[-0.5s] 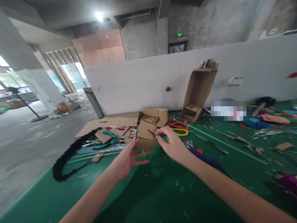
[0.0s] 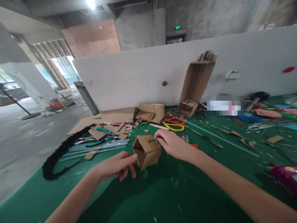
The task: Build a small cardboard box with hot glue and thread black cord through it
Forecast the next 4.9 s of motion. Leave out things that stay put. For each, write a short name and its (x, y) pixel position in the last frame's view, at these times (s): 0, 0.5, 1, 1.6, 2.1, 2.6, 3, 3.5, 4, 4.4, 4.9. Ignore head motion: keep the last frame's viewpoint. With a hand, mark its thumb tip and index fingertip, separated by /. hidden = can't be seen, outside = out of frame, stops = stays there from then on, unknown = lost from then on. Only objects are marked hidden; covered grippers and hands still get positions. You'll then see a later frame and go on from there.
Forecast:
small cardboard box: (147, 152) (149, 153) (152, 162) (155, 165) stops
blue hot glue gun: (194, 147) (194, 147) hidden hidden (192, 148) (218, 141) (188, 153) (185, 151) (184, 149) (187, 149) (188, 153)
thin black cord: (154, 141) (152, 137) (153, 139) (154, 137) (158, 141) stops
left hand: (139, 154)/(137, 166) (149, 152)/(151, 138) (153, 165)/(151, 151) (154, 144)/(153, 152) (157, 146)/(154, 154) (155, 145)/(157, 148) (154, 145)/(158, 145) stops
right hand: (158, 138)/(157, 141) (154, 133)/(150, 133) (159, 135)/(151, 131) (158, 131)/(151, 132) (209, 156)/(199, 152) (216, 151)/(214, 152) (188, 166)/(186, 160) (185, 165)/(187, 165) (185, 167)/(184, 163) (185, 166)/(184, 160) (186, 167)/(186, 166)

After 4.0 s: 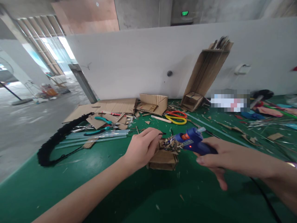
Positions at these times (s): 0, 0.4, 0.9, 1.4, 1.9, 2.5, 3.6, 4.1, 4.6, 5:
blue hot glue gun: (192, 142) (193, 142) (194, 145) (194, 146) (199, 148) (194, 145) (200, 150) (202, 150) (240, 132) (200, 142)
left hand: (159, 136)/(163, 137) (158, 136)/(163, 136) (159, 136)/(164, 135) (159, 136)/(163, 136) (158, 135)/(162, 136) (158, 136)/(162, 136) (158, 135)/(162, 136) (158, 136)/(161, 135) (154, 131)/(158, 131) (158, 132)/(163, 132)
right hand: (193, 159)/(190, 155) (193, 158)/(189, 152) (193, 160)/(191, 158) (192, 166)/(188, 156) (196, 164)/(192, 155) (191, 161)/(190, 155) (195, 164)/(196, 154) (197, 164)/(198, 161) (226, 141)/(228, 133) (204, 148)/(205, 141)

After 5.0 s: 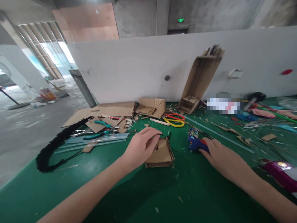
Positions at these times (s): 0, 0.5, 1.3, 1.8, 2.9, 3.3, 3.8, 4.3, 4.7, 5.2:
small cardboard box: (159, 153) (159, 153) (159, 153) (159, 153) (159, 153) (159, 153) (158, 152) (158, 150) (162, 152) (166, 158)
blue hot glue gun: (198, 144) (197, 144) (200, 144) (194, 141) (205, 138) stops
thin black cord: (160, 135) (154, 137) (153, 137) (155, 139) stops
thin wooden stick: (136, 133) (136, 133) (136, 133) (136, 133) (139, 136) (132, 120) (144, 124) (144, 137) (144, 146) (144, 146)
left hand: (157, 135)/(162, 135) (154, 130)/(156, 132) (147, 126)/(149, 131) (131, 138)/(136, 136) (138, 135)/(141, 136) (132, 122)/(135, 121) (145, 128)/(145, 136) unknown
right hand: (202, 150)/(203, 143) (193, 149)/(191, 138) (210, 149)/(208, 145) (204, 145)/(197, 140) (178, 129)/(173, 127) (174, 147)/(172, 147) (171, 154)/(174, 157) (174, 153)/(170, 149) (180, 145)/(173, 143) (181, 148)/(174, 142)

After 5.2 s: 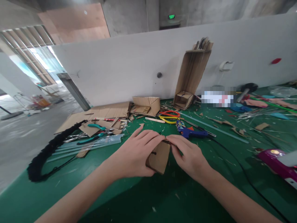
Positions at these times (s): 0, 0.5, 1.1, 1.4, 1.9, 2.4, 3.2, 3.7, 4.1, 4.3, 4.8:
small cardboard box: (158, 156) (159, 156) (162, 143) (162, 142) (160, 142) (160, 142) (161, 145) stops
thin wooden stick: (137, 146) (137, 146) (137, 146) (144, 148) (135, 141) (172, 139) (153, 123) (156, 120) (149, 121) (150, 121) (153, 129)
left hand: (155, 168)/(166, 140) (155, 168)/(165, 140) (136, 147)/(139, 136) (140, 154)/(136, 154) (130, 144)/(128, 149) (157, 162)/(154, 131) (157, 152)/(153, 139) (150, 147)/(147, 135) (114, 115)/(144, 145) (119, 108)/(137, 141) (131, 118)/(139, 140)
right hand: (174, 145)/(166, 140) (173, 145)/(165, 140) (177, 141)/(180, 143) (176, 146)/(183, 151) (170, 158)/(172, 158) (167, 144)/(168, 148) (153, 126)/(152, 130) (154, 118)/(156, 125) (143, 110)/(148, 121) (144, 115)/(150, 123) (145, 121)/(150, 128)

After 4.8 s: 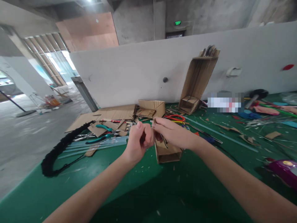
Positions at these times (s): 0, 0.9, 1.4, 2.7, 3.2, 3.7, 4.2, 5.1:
thin wooden stick: (161, 133) (163, 130) (160, 127) (160, 127) (156, 128) (157, 129) (155, 128) (159, 129)
left hand: (141, 122)/(147, 142) (162, 154)/(160, 134) (163, 153)/(160, 140) (163, 154)/(159, 140) (162, 153)/(161, 139) (162, 154)/(161, 138) (162, 153)/(162, 138) (163, 153)/(158, 142)
right hand: (152, 125)/(157, 132) (160, 128)/(162, 133) (157, 128)/(160, 132) (157, 128)/(160, 134) (155, 129)/(158, 134) (156, 131)/(159, 135) (155, 132)/(158, 136) (155, 125)/(155, 129)

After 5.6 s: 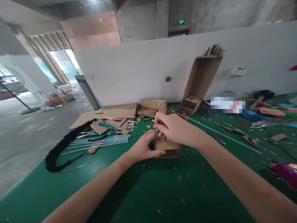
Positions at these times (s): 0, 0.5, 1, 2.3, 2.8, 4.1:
small cardboard box: (167, 146) (167, 145) (167, 146) (166, 146) (166, 147) (157, 144)
thin wooden stick: (161, 129) (160, 129) hidden hidden hidden (169, 144)
left hand: (165, 153)/(161, 141) (160, 147)/(162, 137) (155, 135)/(161, 137) (154, 135)/(162, 136) (158, 160)/(160, 139) (153, 131)/(155, 125)
right hand: (156, 125)/(157, 127) (157, 129)/(160, 133) (157, 130)/(159, 132) (158, 135)/(161, 136) (159, 134)/(163, 139) (169, 144)/(166, 154)

